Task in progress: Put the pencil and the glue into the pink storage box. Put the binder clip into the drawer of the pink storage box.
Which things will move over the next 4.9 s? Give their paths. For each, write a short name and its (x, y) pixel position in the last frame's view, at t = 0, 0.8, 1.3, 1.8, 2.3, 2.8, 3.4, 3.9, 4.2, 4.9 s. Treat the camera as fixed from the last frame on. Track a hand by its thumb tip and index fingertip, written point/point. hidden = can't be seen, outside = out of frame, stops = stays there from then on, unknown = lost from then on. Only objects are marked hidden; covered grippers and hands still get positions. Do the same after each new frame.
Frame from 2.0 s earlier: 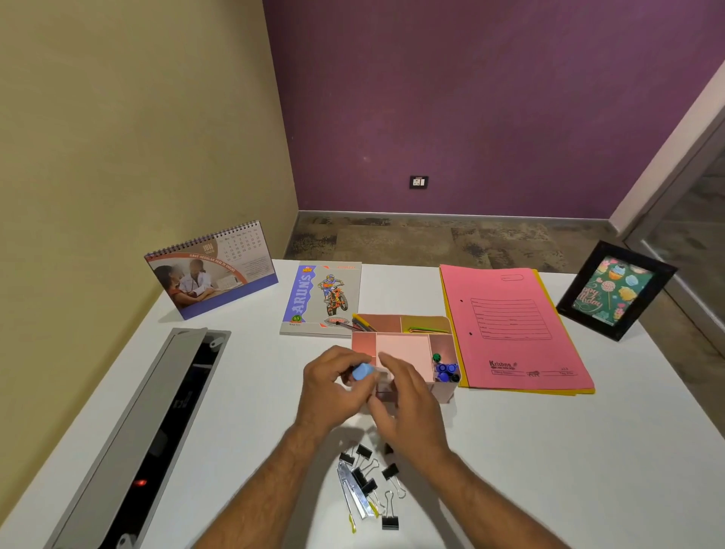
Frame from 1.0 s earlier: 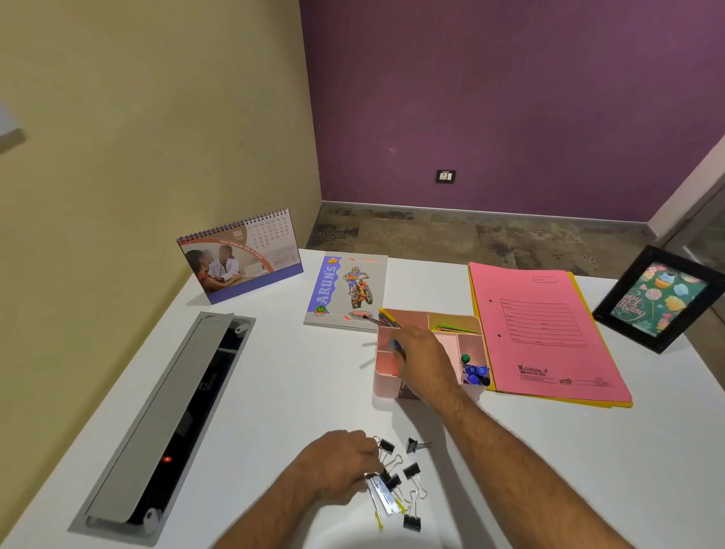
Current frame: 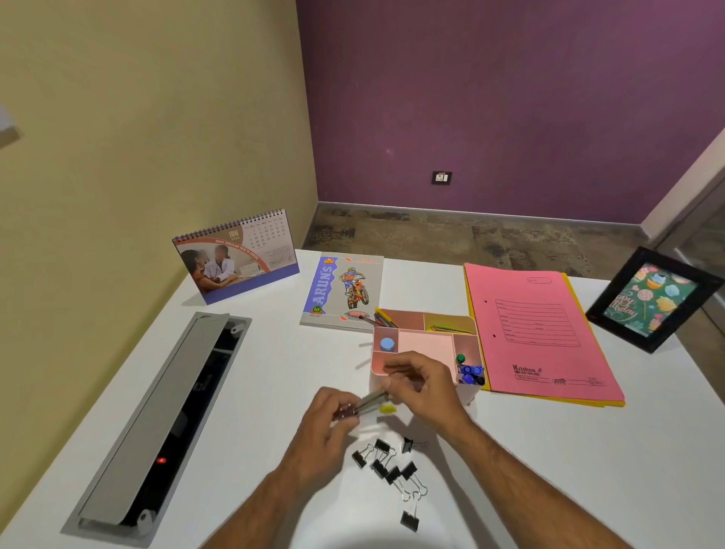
metal compass with yellow pencil: (367, 405) (394, 346) (384, 358) (387, 360) stops
clear plastic drawer: hidden hidden hidden hidden (418, 390) (420, 388) (421, 389) (420, 388) (423, 398) (427, 410)
left hand: (352, 416)/(359, 404) (342, 422)/(326, 406) (341, 425)/(323, 388) (342, 425)/(324, 387) (342, 424)/(323, 388) (342, 422)/(322, 390) (341, 422)/(323, 387) (342, 423)/(324, 387) (342, 425)/(325, 387) (352, 433)/(348, 424)
right hand: (382, 384)/(383, 364) (390, 357)/(393, 336) (370, 372)/(379, 341) (370, 369)/(386, 343) (425, 394)/(428, 400) (422, 376)/(408, 389) (421, 383)/(409, 390) (422, 378)/(409, 385) (421, 399)/(407, 407) (426, 430)/(419, 441)

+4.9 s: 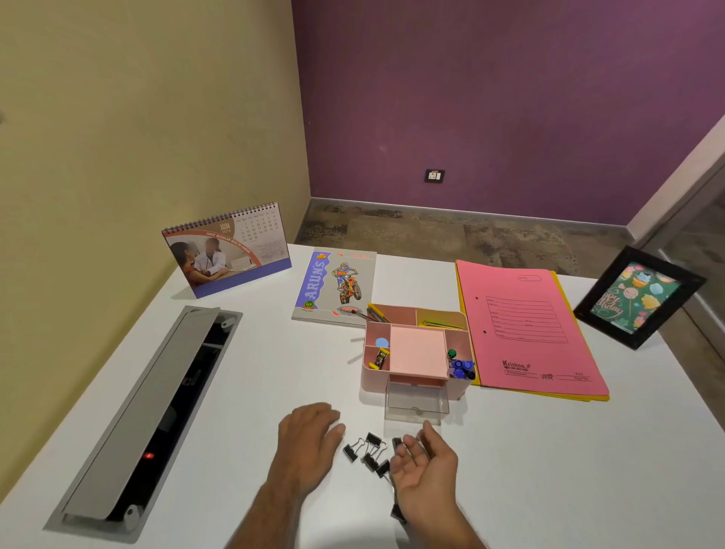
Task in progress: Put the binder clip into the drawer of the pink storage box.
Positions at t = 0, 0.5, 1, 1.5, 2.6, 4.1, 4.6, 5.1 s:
black binder clip: (350, 453) (350, 453) (354, 436) (397, 424) hidden (404, 404) stops
black binder clip: (373, 439) (373, 439) (373, 439) (373, 439) (385, 413) (423, 403) hidden hidden
black binder clip: (369, 462) (369, 462) (369, 462) (369, 462) (369, 462) (388, 444) (405, 410) (409, 389)
left hand: (344, 427)/(339, 418) (354, 465)/(349, 449) (359, 447)/(357, 434) (386, 441)/(381, 417) (388, 422)/(388, 398) (394, 462)/(392, 445) (406, 454)/(394, 422) (380, 489)/(397, 469)
right hand: (417, 423)/(410, 434) (420, 454)/(420, 457) (399, 457)/(400, 456) (405, 412)/(406, 407) (388, 408)/(391, 396) (396, 428)/(401, 414) (415, 412)/(415, 404) (419, 405)/(410, 396)

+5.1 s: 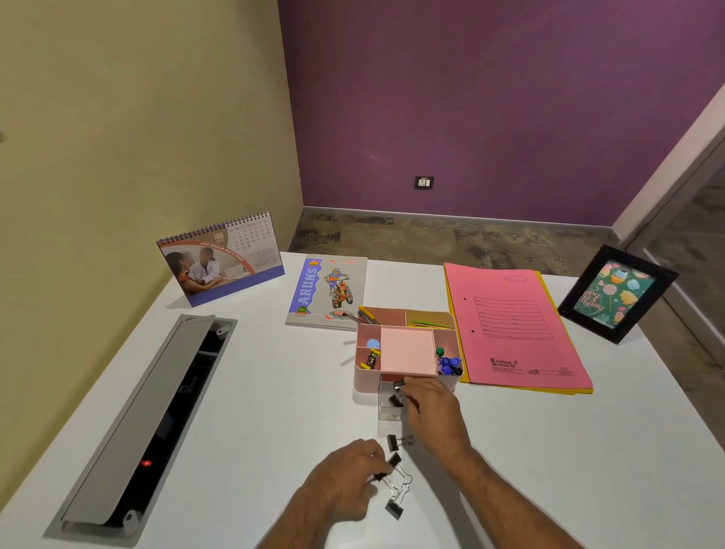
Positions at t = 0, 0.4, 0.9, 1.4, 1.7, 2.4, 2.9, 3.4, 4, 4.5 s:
black binder clip: (381, 474) (380, 478) (387, 467) (396, 402) (408, 393) (412, 398) (412, 398) hidden hidden hidden
black binder clip: (394, 460) (394, 460) (394, 460) (394, 460) (394, 460) (395, 460) (405, 422) (406, 399) stops
black binder clip: (392, 443) (392, 443) (392, 443) (392, 443) (392, 443) (392, 443) (392, 443) (392, 443) (387, 445) (402, 420)
left hand: (374, 485)/(391, 465) (378, 484)/(386, 468) (389, 478)/(392, 467) (408, 437)/(397, 417) (396, 467)/(401, 442) (400, 466)/(399, 448) (409, 432)/(412, 411) (379, 454)/(388, 424) (387, 451)/(388, 434) (396, 431)/(405, 411)
right hand: (409, 402)/(400, 393) (418, 405)/(410, 391) (413, 415)/(407, 407) (404, 409)/(402, 402) (415, 388)/(407, 380) (424, 393)/(416, 387) (413, 420)/(405, 411) (415, 402)/(404, 399) (418, 400)/(409, 388) (409, 417)/(403, 411)

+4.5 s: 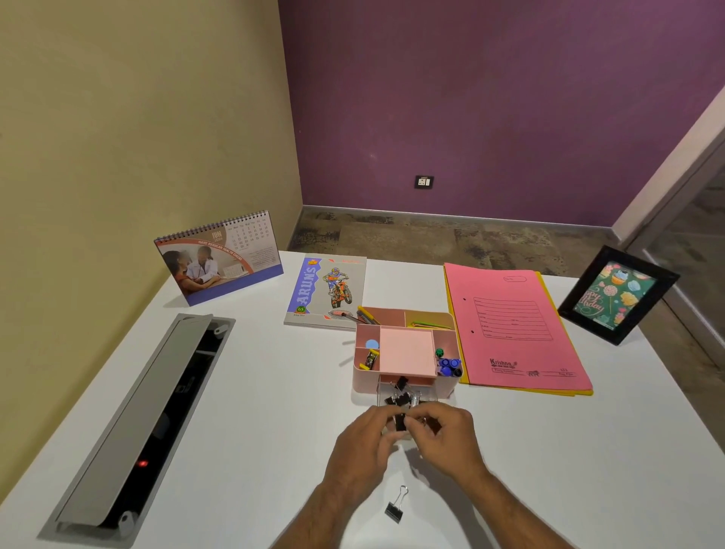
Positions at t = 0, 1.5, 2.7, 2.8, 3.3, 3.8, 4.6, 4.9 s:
clear plastic drawer: (407, 396) (407, 396) (407, 396) (407, 396) (405, 394) (401, 384) (407, 380) (407, 380)
black binder clip: (393, 512) (410, 428) (406, 392) (407, 392) hidden hidden hidden hidden
left hand: (395, 433)/(404, 412) (421, 439)/(418, 420) (351, 449)/(334, 420) (351, 448)/(335, 421) (351, 446)/(337, 414) (353, 447)/(339, 412) (362, 352)/(358, 343) (361, 351)/(362, 343)
right hand: (408, 419)/(402, 413) (415, 409)/(411, 402) (409, 420)/(403, 412) (407, 440)/(401, 431) (394, 432)/(388, 407) (392, 412)/(394, 376) (461, 368)/(459, 356) (465, 368)/(461, 353)

